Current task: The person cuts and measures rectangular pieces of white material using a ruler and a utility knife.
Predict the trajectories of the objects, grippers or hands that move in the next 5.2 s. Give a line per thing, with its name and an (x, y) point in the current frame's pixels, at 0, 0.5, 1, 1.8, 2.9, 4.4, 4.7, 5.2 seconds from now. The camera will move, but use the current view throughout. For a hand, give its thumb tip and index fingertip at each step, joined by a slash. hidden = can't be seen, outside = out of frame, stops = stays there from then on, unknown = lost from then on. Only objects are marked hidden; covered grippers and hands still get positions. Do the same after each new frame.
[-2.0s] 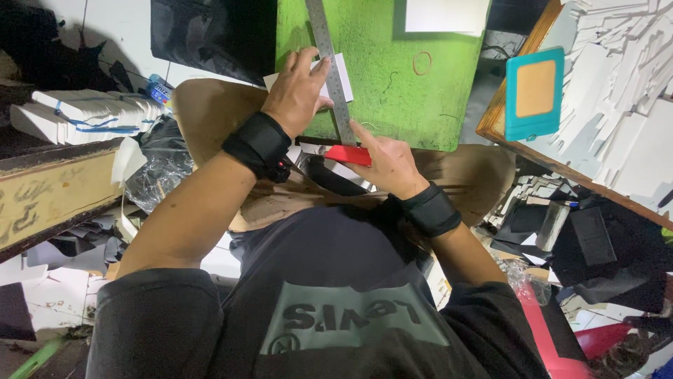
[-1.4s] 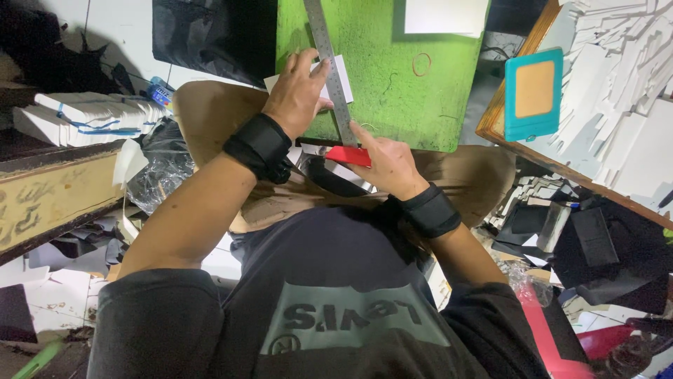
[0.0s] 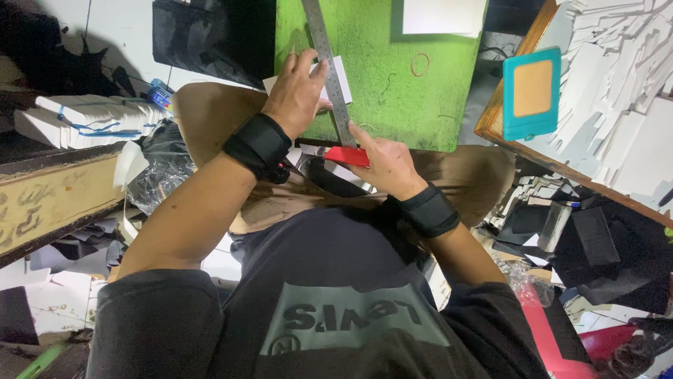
steel ruler: (327, 63) (326, 64) (327, 66) (328, 68) (336, 75) (338, 71) stops
red utility knife: (347, 156) (347, 156) (349, 157) (354, 89) (359, 114) (365, 129) (369, 95) (351, 77)
left hand: (331, 107)/(323, 59) (330, 110)/(325, 61) (337, 110)/(322, 63) (335, 109)/(322, 84) (337, 106)/(324, 87) (339, 105)/(329, 71) (338, 106)/(326, 82) (336, 107)/(324, 92)
right hand: (351, 165)/(350, 122) (350, 165)/(349, 122) (352, 165)/(350, 125) (358, 116)/(360, 75) (366, 149)/(364, 109) (375, 166)/(369, 123) (378, 129)/(373, 88) (360, 107)/(355, 65)

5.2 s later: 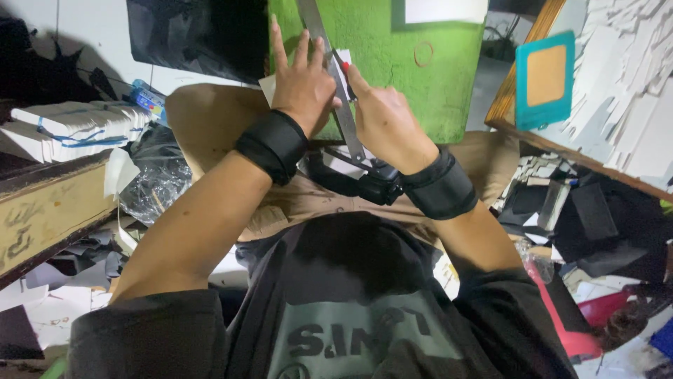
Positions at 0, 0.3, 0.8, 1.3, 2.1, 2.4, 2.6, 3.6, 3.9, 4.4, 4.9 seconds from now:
red utility knife: (349, 74) (366, 120) (357, 70) (359, 103) (348, 69) (364, 117) (367, 125) (366, 122) (367, 119) (347, 62) (374, 118)
left hand: (332, 104)/(318, 89) (335, 98)/(323, 80) (334, 106)/(320, 83) (335, 98)/(321, 71) (332, 102)/(319, 84) (335, 98)/(319, 74) (335, 98)/(319, 59) (334, 100)/(319, 67) (334, 102)/(317, 68) (331, 104)/(317, 87) (331, 100)/(315, 64)
right hand: (360, 106)/(352, 60) (378, 157)/(371, 115) (367, 101)/(364, 57) (371, 140)/(363, 93) (362, 100)/(351, 50) (375, 154)/(367, 108) (382, 160)/(374, 115) (381, 156)/(371, 112) (383, 140)/(367, 106) (361, 94)/(352, 49) (372, 151)/(375, 105)

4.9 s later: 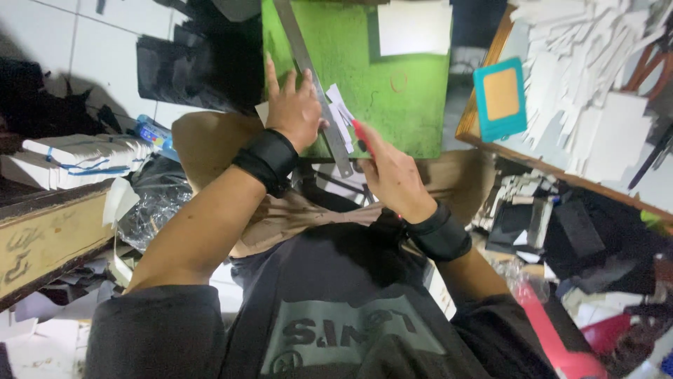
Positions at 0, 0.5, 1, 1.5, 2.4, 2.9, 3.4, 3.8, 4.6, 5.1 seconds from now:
steel ruler: (314, 88) (343, 63) (361, 28) (358, 35) stops
red utility knife: (361, 133) (383, 115) (393, 80) (390, 90) stops
rubber-banded stack of white cards: (294, 114) (313, 100) (313, 96) (316, 111) (307, 114) (307, 120) (312, 121) (318, 125) (325, 111) (328, 112)
bunch of white offcut strips: (341, 114) (341, 114) (341, 114) (347, 92) (348, 86) (345, 88) (375, 97) (588, 50) hidden hidden
left hand: (326, 125)/(311, 94) (322, 114)/(309, 73) (318, 99)/(311, 95) (312, 104)/(303, 102) (300, 106)/(294, 106) (299, 113)/(296, 112) (306, 112)/(302, 109) (314, 114)/(311, 111) (318, 104)/(314, 101) (319, 106)/(316, 106)
right hand: (362, 165)/(363, 124) (380, 147)/(390, 100) (391, 108)/(401, 71) (355, 121)/(361, 94) (358, 108)/(364, 92) (357, 108)/(362, 92) (392, 115)/(399, 100) (581, 81)/(612, 63) (424, 114)/(434, 99) (353, 130)/(362, 105)

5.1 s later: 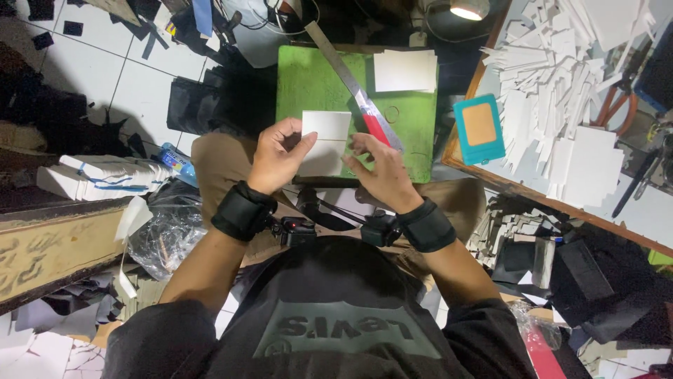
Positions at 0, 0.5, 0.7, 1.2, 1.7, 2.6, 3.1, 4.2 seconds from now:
steel ruler: (353, 86) (353, 86) (353, 86) (353, 86) (353, 86) (353, 86) (354, 92) (308, 122)
red utility knife: (373, 125) (373, 125) (373, 125) (371, 130) (357, 132) stops
rubber-banded stack of white cards: (323, 142) (327, 158) (320, 149) (297, 134) (294, 135) (296, 132) (293, 132) (293, 136)
left hand: (315, 137)/(313, 137) (308, 150)/(309, 138) (300, 147)/(300, 144) (284, 143)/(275, 134) (298, 150)/(276, 121) (308, 151)/(303, 127) (310, 150)/(303, 126) (309, 143)/(300, 120)
right hand: (344, 158)/(352, 137) (346, 166)/(343, 152) (356, 152)/(355, 139) (370, 152)/(378, 122) (368, 153)/(367, 126) (383, 141)/(392, 128) (386, 130)/(395, 134) (334, 182)/(337, 175)

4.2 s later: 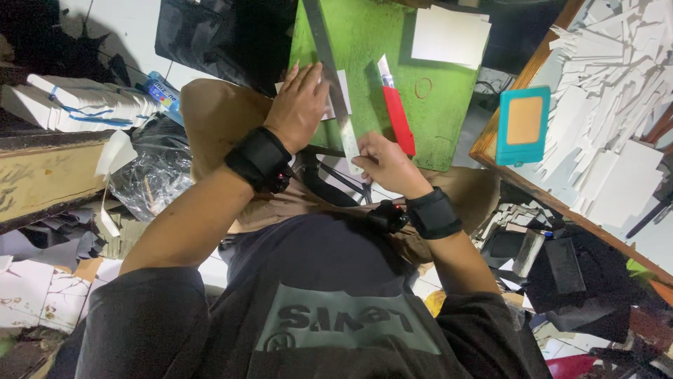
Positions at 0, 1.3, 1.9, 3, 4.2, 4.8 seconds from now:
right hand: (354, 161)/(359, 152) (345, 170)/(352, 127) stops

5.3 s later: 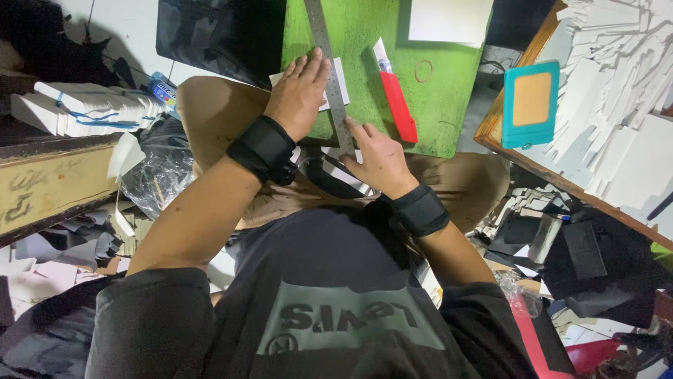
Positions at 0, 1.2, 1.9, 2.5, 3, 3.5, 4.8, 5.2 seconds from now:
steel ruler: (329, 71) (329, 70) (327, 72) (327, 71) (329, 72) (335, 73) (341, 78) (335, 76)
red utility knife: (395, 93) (395, 93) (394, 87) (351, 87) (346, 86) (360, 124) (365, 134) (357, 84)
left hand: (323, 95)/(324, 56) (335, 105)/(323, 55) (333, 107)/(322, 61) (333, 107)/(322, 69) (334, 108)/(321, 78) (336, 102)/(328, 58) (341, 104)/(332, 60) (335, 113)/(328, 80)
right hand: (346, 160)/(348, 116) (345, 160)/(347, 115) (392, 108)/(402, 88) (358, 114)/(361, 77) (355, 114)/(355, 78) (371, 161)/(367, 122) (374, 173)/(371, 132) (365, 113)/(364, 74)

